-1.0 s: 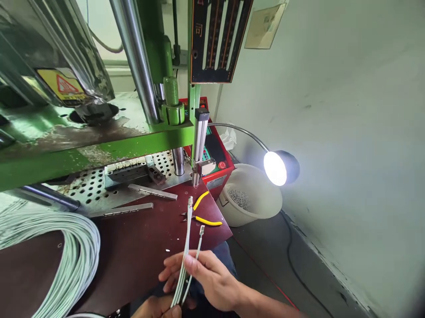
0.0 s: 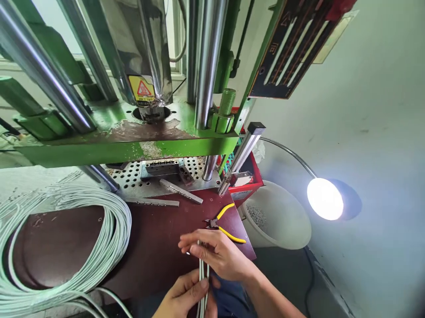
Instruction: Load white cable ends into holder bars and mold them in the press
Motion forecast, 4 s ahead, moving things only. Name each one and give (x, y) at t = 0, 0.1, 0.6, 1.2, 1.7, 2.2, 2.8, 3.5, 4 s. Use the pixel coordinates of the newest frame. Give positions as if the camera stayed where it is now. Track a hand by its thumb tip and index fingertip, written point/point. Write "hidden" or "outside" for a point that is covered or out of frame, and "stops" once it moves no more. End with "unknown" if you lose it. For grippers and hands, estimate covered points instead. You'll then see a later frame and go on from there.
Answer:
bunch of four white cables: (203, 281) (201, 287) (178, 277) (182, 282) (195, 303) (199, 306) (204, 296) (199, 307) (198, 307)
metal holder bar: (153, 202) (153, 202) (153, 202) (194, 220) (190, 234) (189, 234) (195, 223) (191, 237) (189, 240)
right hand: (191, 250)/(179, 240) (187, 257)/(174, 251) (150, 211)/(153, 201) (191, 220)/(185, 213) (195, 237)/(183, 227) (196, 242)/(183, 229) (202, 229)/(192, 215) (200, 243)/(187, 232) (198, 247)/(184, 236)

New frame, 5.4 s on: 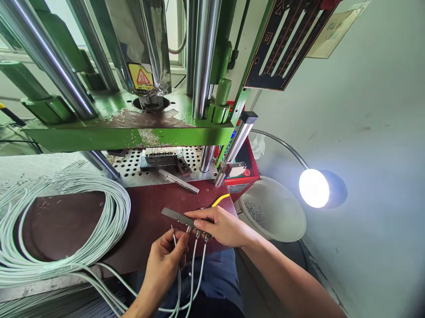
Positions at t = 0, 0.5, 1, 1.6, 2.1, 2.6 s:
bunch of four white cables: (190, 276) (193, 273) (193, 275) (192, 274) (197, 262) (191, 256)
metal holder bar: (187, 222) (193, 219) (194, 221) (190, 222) (190, 211) (186, 203)
left hand: (191, 232)/(186, 250) (190, 235)/(190, 240) (189, 233)/(189, 251) (190, 231)/(182, 248) (200, 240)/(203, 240) (202, 263)/(207, 268)
right hand: (194, 226)/(181, 217) (201, 223)/(188, 216) (202, 224)/(189, 218) (199, 226)/(186, 218) (200, 213)/(187, 207) (196, 205)/(183, 200)

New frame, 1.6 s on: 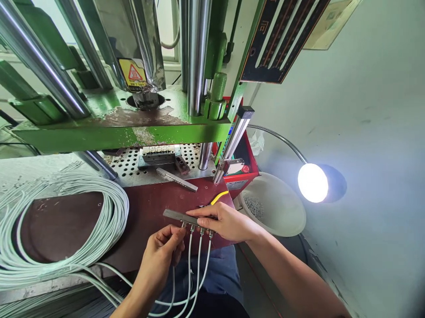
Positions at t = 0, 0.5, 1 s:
bunch of four white cables: (191, 272) (196, 259) (190, 254)
metal holder bar: (189, 220) (188, 209) (185, 201)
left hand: (188, 229)/(181, 246) (199, 238)/(202, 238) (201, 261)/(206, 266)
right hand: (198, 224)/(184, 216) (198, 211)/(185, 205) (194, 203)/(181, 198)

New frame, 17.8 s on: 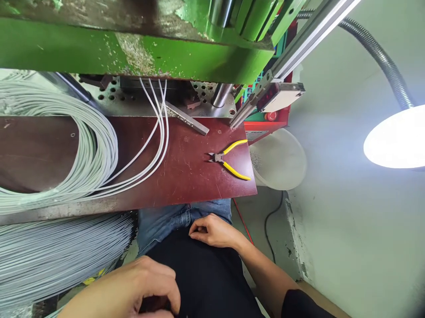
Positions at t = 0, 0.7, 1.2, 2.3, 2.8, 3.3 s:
right hand: (192, 238)/(190, 241) (224, 208)/(224, 213) (245, 213)/(242, 215) (195, 286)/(193, 280) (193, 271)/(197, 279) (192, 270)/(196, 275)

